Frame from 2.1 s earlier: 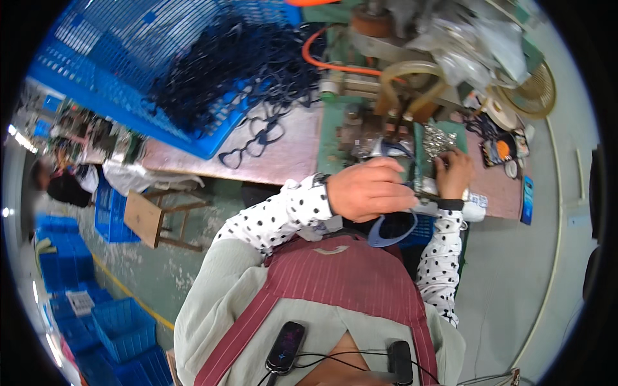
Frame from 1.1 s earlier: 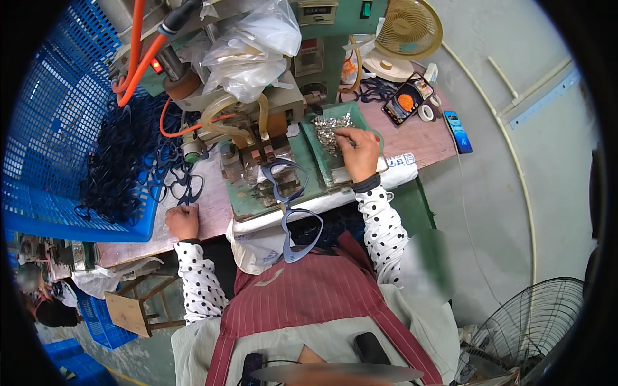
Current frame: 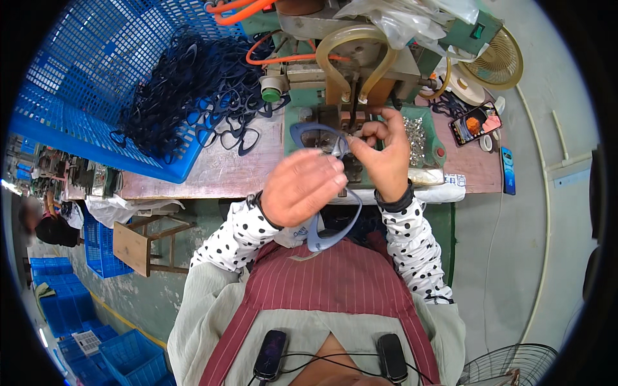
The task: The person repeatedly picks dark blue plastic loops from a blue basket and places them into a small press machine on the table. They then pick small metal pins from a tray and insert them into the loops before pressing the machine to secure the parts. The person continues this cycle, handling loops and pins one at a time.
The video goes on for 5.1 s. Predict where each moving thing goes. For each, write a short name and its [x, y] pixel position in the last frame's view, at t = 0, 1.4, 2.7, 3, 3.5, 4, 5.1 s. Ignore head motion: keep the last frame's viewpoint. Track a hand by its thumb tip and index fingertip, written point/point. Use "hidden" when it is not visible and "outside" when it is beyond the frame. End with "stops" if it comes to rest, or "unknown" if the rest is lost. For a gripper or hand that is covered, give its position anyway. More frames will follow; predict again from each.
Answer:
dark blue heart-shaped plastic glasses frame: [326, 185] [359, 190] [359, 190] hidden hidden hidden hidden
dark blue heart-shaped plastic glasses frame: hidden hidden [276, 152] [350, 194] [305, 170] [361, 191] [366, 187]
left hand: [325, 190]/[342, 179] [276, 104]/[277, 92] [273, 144]/[276, 127] [344, 197]/[362, 190] [321, 167]/[330, 148] [362, 202]/[373, 185] [259, 116]/[254, 113]
right hand: [348, 139]/[371, 113] [415, 144]/[418, 141] [355, 141]/[370, 119] [354, 135]/[374, 107] [351, 138]/[373, 108] [420, 153]/[427, 144] [422, 139]/[425, 136]

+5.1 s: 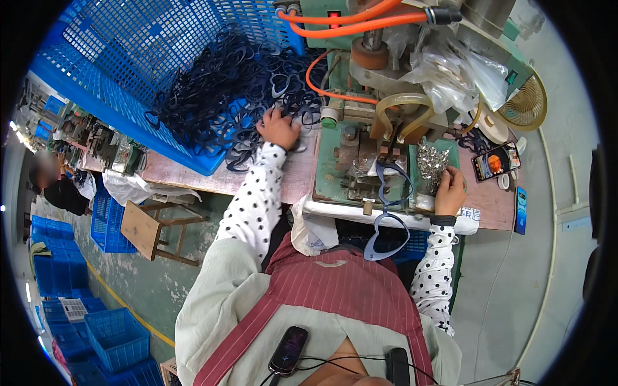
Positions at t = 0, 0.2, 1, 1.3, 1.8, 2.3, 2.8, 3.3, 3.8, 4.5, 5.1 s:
dark blue heart-shaped plastic glasses frame: hidden [284, 147] [378, 209] [389, 209] [386, 209] [385, 210] [385, 210] [385, 210] hidden hidden hidden
dark blue heart-shaped plastic glasses frame: hidden hidden hidden hidden hidden hidden hidden [331, 173] [387, 209] [374, 211] [374, 211]
left hand: [295, 125]/[289, 121] [280, 142]/[279, 135] [370, 217]/[386, 210] [386, 222]/[403, 210] [372, 216]/[383, 202] [272, 120]/[274, 113] [279, 129]/[288, 121] [324, 169]/[342, 156] [388, 221]/[405, 210] [290, 142]/[298, 134] [308, 158]/[315, 152]
right hand: [446, 171]/[449, 168] [440, 168]/[441, 166] [390, 161]/[412, 139] [440, 171]/[449, 162] [438, 171]/[441, 172] [442, 170]/[445, 168] [426, 165]/[428, 156] [386, 159]/[407, 139] [440, 171]/[450, 164] [435, 170]/[437, 166] [429, 165]/[430, 158]

